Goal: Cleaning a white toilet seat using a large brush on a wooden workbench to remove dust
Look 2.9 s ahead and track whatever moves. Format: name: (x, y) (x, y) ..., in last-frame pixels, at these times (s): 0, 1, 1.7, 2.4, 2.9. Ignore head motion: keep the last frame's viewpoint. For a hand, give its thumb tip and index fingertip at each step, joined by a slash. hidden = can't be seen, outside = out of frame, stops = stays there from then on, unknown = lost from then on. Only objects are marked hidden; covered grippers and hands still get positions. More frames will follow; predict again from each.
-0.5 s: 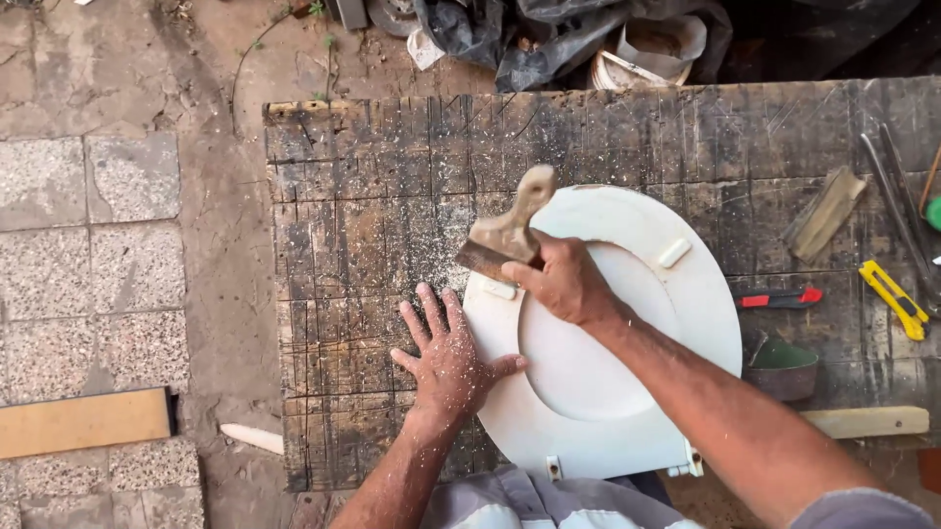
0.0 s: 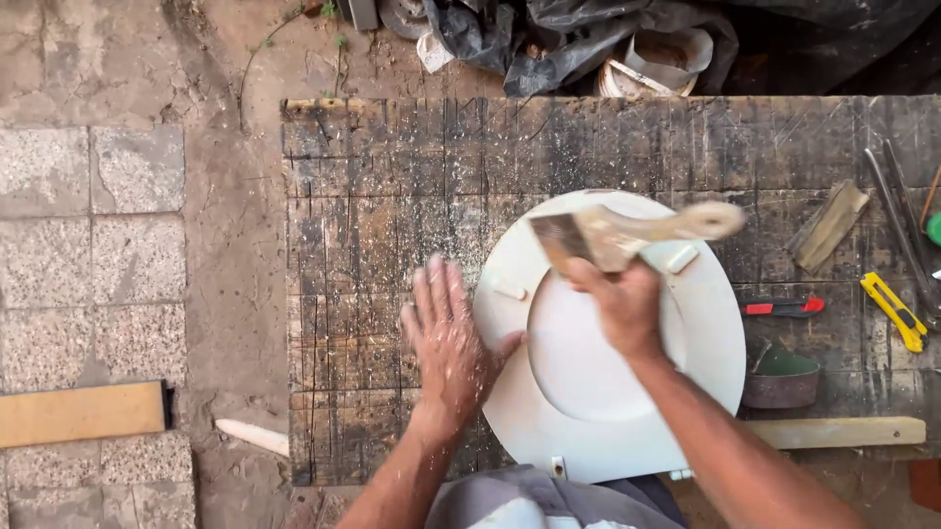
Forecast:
white toilet seat with lid: (609, 336) (621, 338) (794, 305) (612, 277) (577, 316)
wide scraper with wooden handle: (625, 234) (757, 303) (751, 136) (777, 237) (697, 272)
left hand: (528, 335)/(455, 262) (553, 371)/(497, 376) (723, 337)/(728, 337) (534, 330)/(481, 340) (517, 362)/(466, 379)
right hand: (570, 261)/(579, 259) (746, 337)/(736, 307) (830, 219)/(877, 197) (755, 281)/(755, 244) (694, 305)/(692, 284)

